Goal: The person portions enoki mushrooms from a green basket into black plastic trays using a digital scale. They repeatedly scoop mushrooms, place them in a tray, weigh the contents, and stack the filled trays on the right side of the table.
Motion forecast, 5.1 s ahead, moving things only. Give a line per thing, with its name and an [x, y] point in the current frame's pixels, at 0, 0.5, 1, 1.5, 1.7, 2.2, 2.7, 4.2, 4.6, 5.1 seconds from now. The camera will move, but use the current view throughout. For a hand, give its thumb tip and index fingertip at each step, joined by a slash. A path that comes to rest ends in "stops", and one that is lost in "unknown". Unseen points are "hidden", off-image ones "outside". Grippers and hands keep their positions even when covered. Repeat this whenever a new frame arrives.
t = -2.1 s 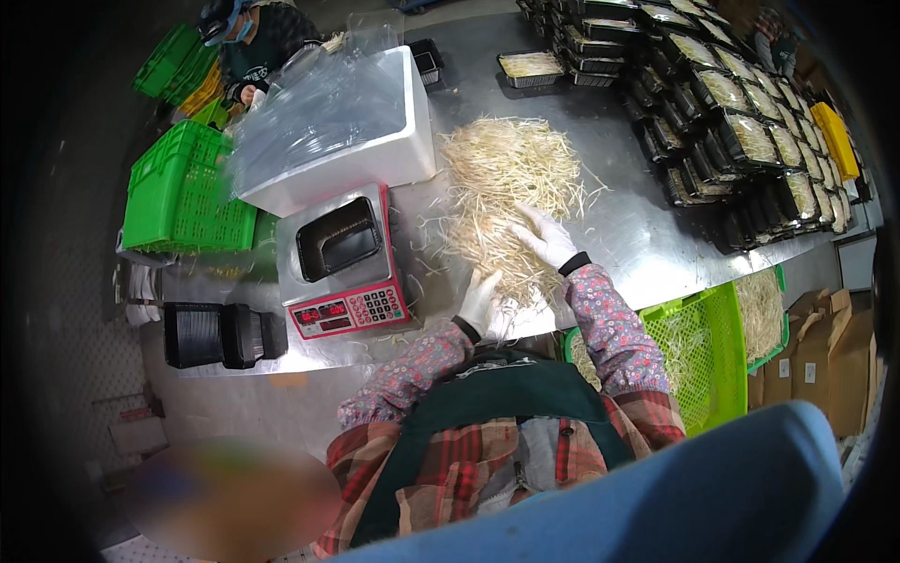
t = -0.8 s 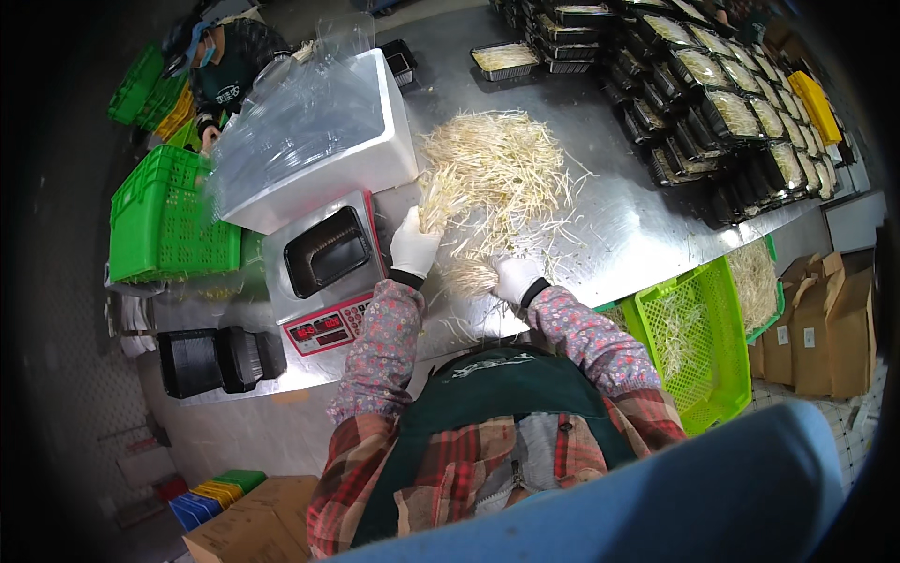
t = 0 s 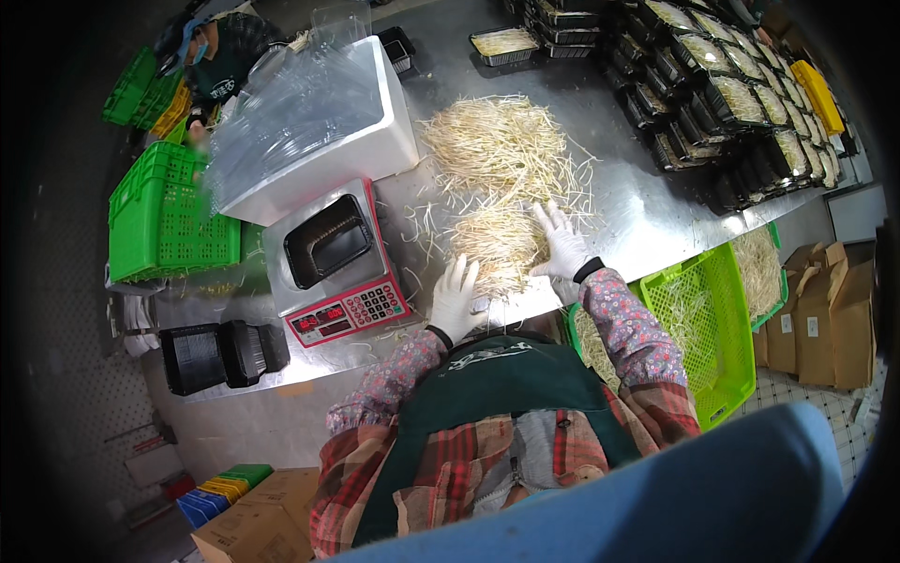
black plastic tray: [328, 242] [328, 242] [328, 242] [328, 242] [328, 242] [336, 239] [376, 206] [329, 252] stops
bunch of pale enoki mushrooms: [496, 246] [504, 249] [508, 249] [485, 249] [493, 227] [525, 216] [383, 211] [329, 254] stops
bunch of pale enoki mushrooms: hidden hidden hidden hidden hidden hidden hidden [485, 132] [485, 127] [628, 149]
left hand: [486, 310]/[478, 259] [496, 258]/[484, 235] [481, 266]/[487, 232] [487, 273]/[477, 250] [468, 278]/[462, 257] [304, 264]/[293, 263] [360, 213]/[342, 191] [344, 271]/[338, 251] [461, 291]/[441, 261] [543, 222]/[511, 195]
right hand: [535, 273]/[535, 204] [531, 249]/[528, 232] [530, 242]/[530, 207] [494, 283]/[502, 214] [505, 252]/[514, 200] [523, 218]/[515, 196] [398, 203]/[376, 181] [483, 176]/[478, 126] [502, 144]/[508, 128] [629, 162]/[631, 145]

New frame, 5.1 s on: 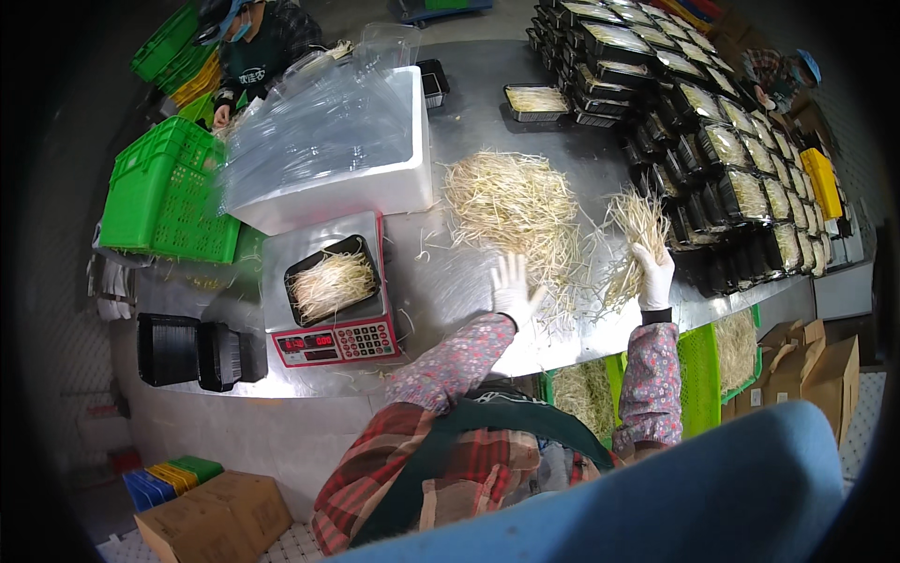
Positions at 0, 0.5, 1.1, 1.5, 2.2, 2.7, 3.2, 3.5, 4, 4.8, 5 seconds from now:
bunch of pale enoki mushrooms: [637, 232] [492, 294] [500, 296] [493, 294] [486, 302] [479, 304] [494, 299] [493, 269] [482, 313] [487, 304] [477, 302]
left hand: [540, 286]/[515, 254] [466, 276]/[488, 278] [464, 298]/[464, 287] [434, 307]/[435, 292] [475, 284]/[476, 275] [463, 358]/[457, 304] [463, 312]/[461, 301] [466, 337]/[473, 319] [468, 337]/[464, 280] [464, 327]/[467, 296] [453, 334]/[445, 299]
right hand: [636, 246]/[640, 228] [503, 292]/[514, 273] [538, 289]/[543, 278] [544, 290]/[549, 281] [493, 289]/[497, 275] [500, 339]/[518, 278] [523, 301]/[528, 284] [511, 289]/[516, 271] [502, 345]/[504, 284] [508, 308]/[512, 280] [500, 325]/[518, 268]

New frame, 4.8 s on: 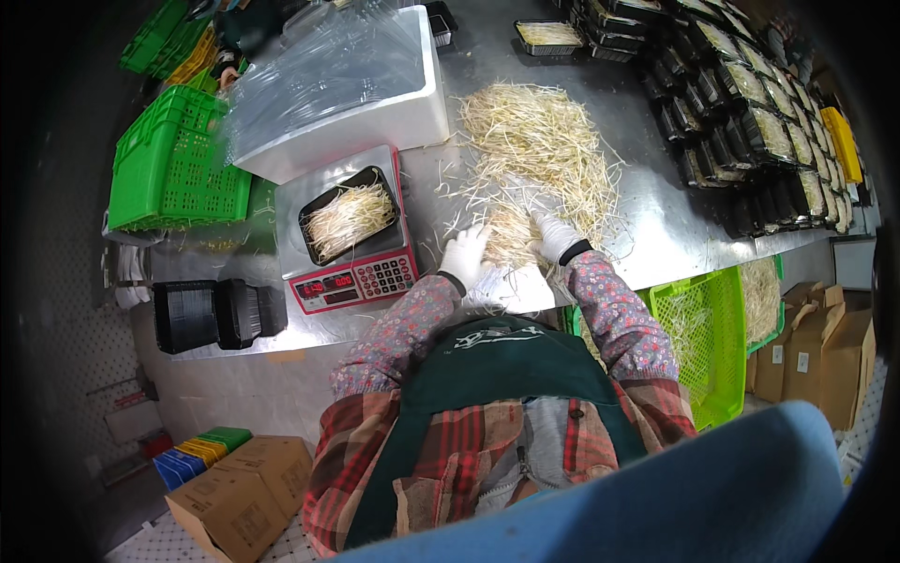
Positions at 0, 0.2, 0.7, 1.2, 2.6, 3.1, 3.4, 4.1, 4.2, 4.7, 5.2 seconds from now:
bunch of pale enoki mushrooms: [510, 235] [500, 233] [538, 210] [585, 207] [346, 216] [354, 210] [336, 223] [347, 211] [359, 206] [344, 217] [344, 217]
left hand: [487, 261]/[489, 228] [477, 268]/[466, 232] [475, 264]/[469, 235] [499, 258]/[487, 230] [252, 300]/[246, 284] [363, 232]/[316, 186] [360, 238]/[320, 199] [355, 223]/[342, 193] [358, 227]/[336, 188] [481, 309]/[481, 241] [506, 225]/[508, 201]
right hand: [532, 239]/[535, 211] [525, 257]/[540, 198] [547, 227]/[551, 212] [591, 202]/[581, 193] [393, 206]/[356, 156] [362, 199]/[347, 152] [343, 237]/[319, 201] [349, 229]/[346, 186] [395, 209]/[395, 169] [494, 302]/[482, 252] [579, 208]/[589, 183]

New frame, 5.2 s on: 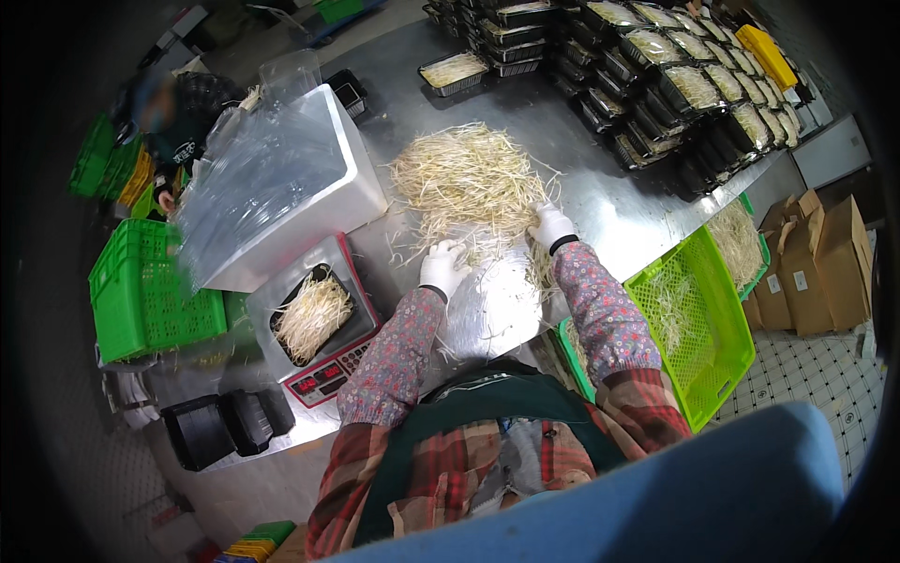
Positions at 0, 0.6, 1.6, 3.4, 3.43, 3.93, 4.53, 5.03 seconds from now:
small bunch of pale enoki mushrooms: [489, 232] [467, 279] [473, 275] [470, 297] [471, 295] [446, 258] [316, 308] [314, 310]
left hand: [468, 272]/[463, 248] [438, 310]/[424, 297] [442, 293]/[438, 286] [454, 327]/[450, 305] [453, 328]/[449, 306] [398, 366]/[395, 346] [311, 314]/[290, 295] [293, 328]/[271, 308]
right hand: [533, 233]/[535, 204] [511, 259]/[509, 238] [512, 264]/[513, 255] [497, 299]/[493, 280] [498, 295]/[494, 278] [461, 259]/[458, 249] [328, 294]/[321, 285] [434, 239]/[437, 232]

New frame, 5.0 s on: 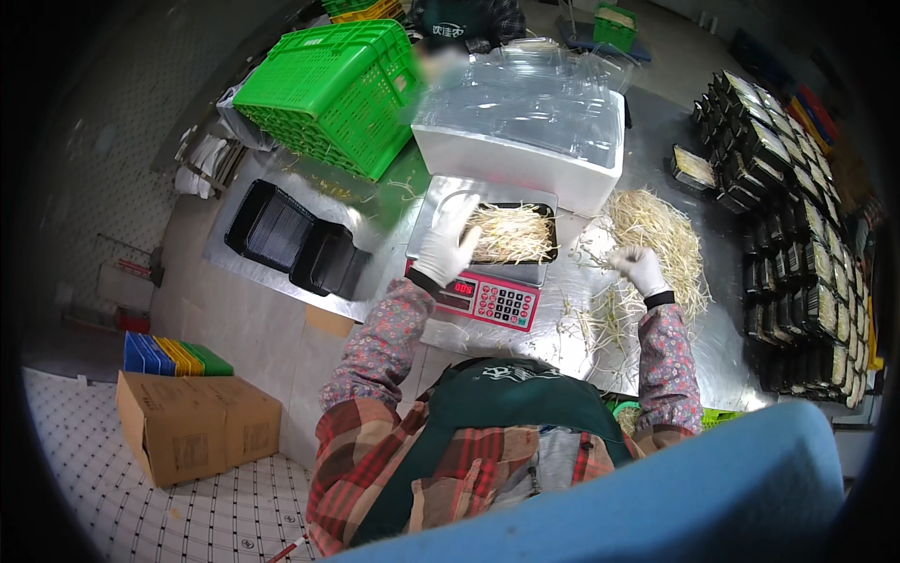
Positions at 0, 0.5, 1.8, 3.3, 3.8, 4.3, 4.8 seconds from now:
clear plastic lid: hidden hidden hidden hidden hidden [607, 77] [634, 125]
left hand: [478, 229]/[475, 199] [505, 237]/[496, 203] [457, 226]/[436, 198] [518, 258]/[512, 216] [517, 260]/[509, 212] [486, 242]/[477, 204] [408, 212]/[408, 191]
right hand: [616, 265]/[619, 263] [510, 256]/[509, 188] [558, 224]/[571, 193] [506, 240]/[515, 210] [545, 187]/[552, 161] [582, 116]/[585, 106] [646, 104]/[656, 91]

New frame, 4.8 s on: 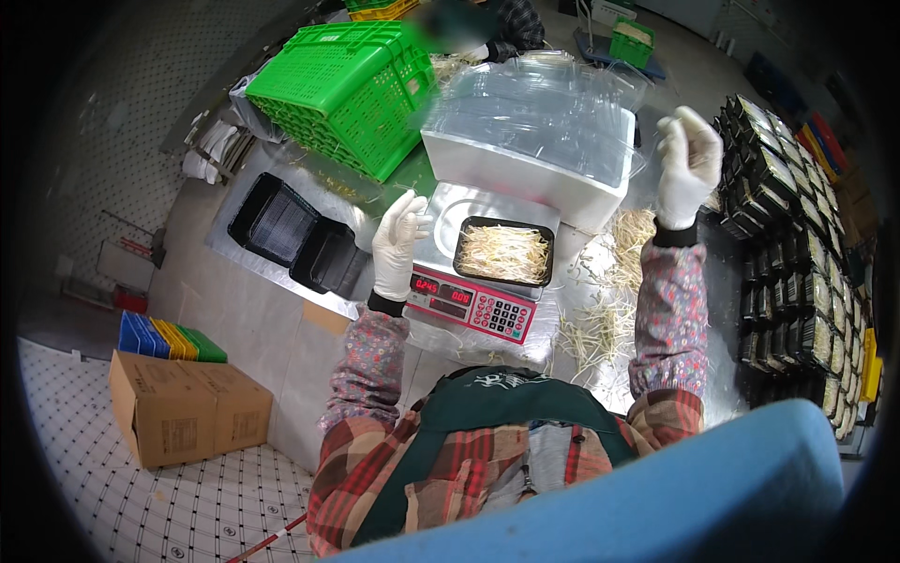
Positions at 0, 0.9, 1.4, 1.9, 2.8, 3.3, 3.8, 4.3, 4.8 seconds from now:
black plastic tray: [503, 252] [501, 257] [502, 259] [556, 254] [744, 393] [747, 391] [751, 390] stops
black plastic tray: hidden hidden hidden hidden hidden hidden [319, 260] [446, 216] [493, 235]
clear plastic lid: [647, 148] [501, 254] [502, 257] [568, 257] [746, 391] [749, 390] [753, 389] stops
left hand: [414, 216]/[416, 195] [463, 231]/[469, 225] [459, 258]/[459, 255] [505, 259]/[507, 248] [631, 312]/[633, 303] [489, 254]/[481, 239] [327, 279]/[315, 273] [425, 257]/[424, 253] [464, 278]/[466, 263]
right hand: [662, 128]/[672, 115] [538, 234]/[541, 240] [544, 265]/[552, 271] [562, 295]/[574, 300] [742, 408]/[734, 410] [724, 406]/[719, 407] [719, 361]/[721, 357] [689, 366]/[691, 361] [688, 293]/[710, 293]

